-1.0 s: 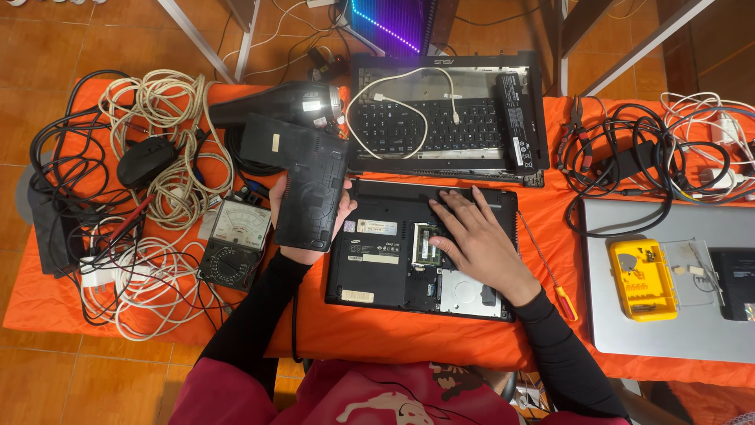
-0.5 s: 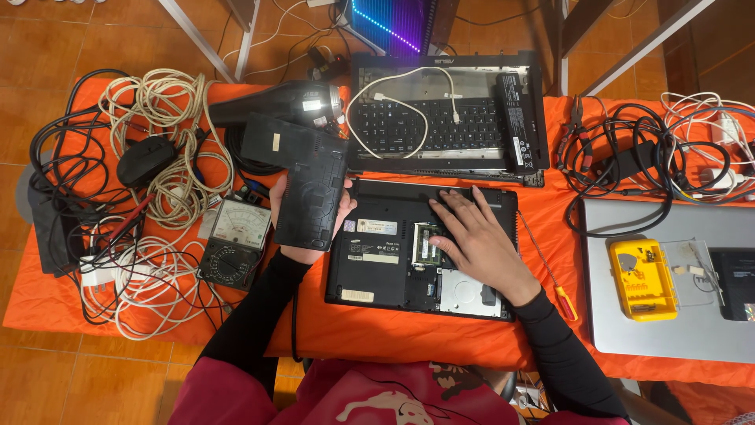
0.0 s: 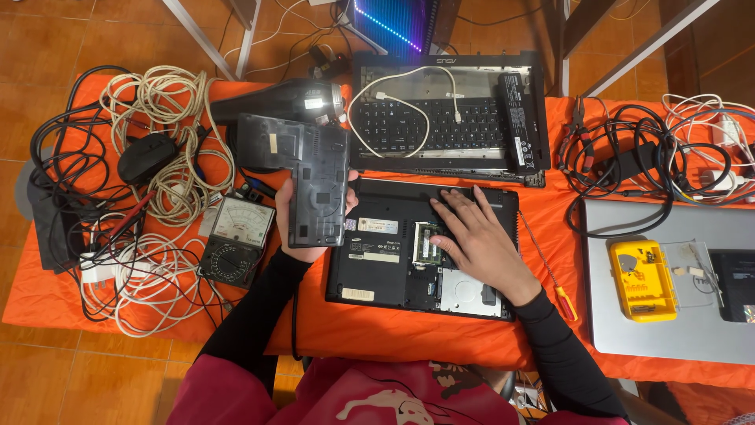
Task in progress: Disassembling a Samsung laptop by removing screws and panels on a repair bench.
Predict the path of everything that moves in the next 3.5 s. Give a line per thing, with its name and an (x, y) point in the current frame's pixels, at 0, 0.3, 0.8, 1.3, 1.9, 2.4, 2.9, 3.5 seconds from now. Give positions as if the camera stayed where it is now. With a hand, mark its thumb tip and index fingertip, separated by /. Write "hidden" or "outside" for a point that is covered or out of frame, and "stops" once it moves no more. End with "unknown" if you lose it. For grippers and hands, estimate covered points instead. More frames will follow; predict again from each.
black L-shaped laptop cover panel: (311, 169) (313, 168) (313, 168) (313, 167) (240, 148) (221, 161) (231, 168) (224, 173)
black hair dryer: (300, 102) (300, 102) (300, 102) (300, 102) (300, 102) (300, 102) (289, 98) (314, 61)
left hand: (283, 178)/(339, 166) (284, 180)/(339, 163) (283, 179)/(339, 162) (282, 178)/(339, 161) (210, 166)/(251, 121) (203, 181)/(226, 140) (218, 181)/(247, 145) (217, 194)/(240, 152)
right hand: (431, 241)/(434, 200) (431, 240)/(434, 200) (432, 240)/(435, 200) (432, 240)/(435, 200) (434, 238)/(437, 197) (405, 210)/(399, 190) (290, 147)/(311, 153) (309, 136)/(319, 121)

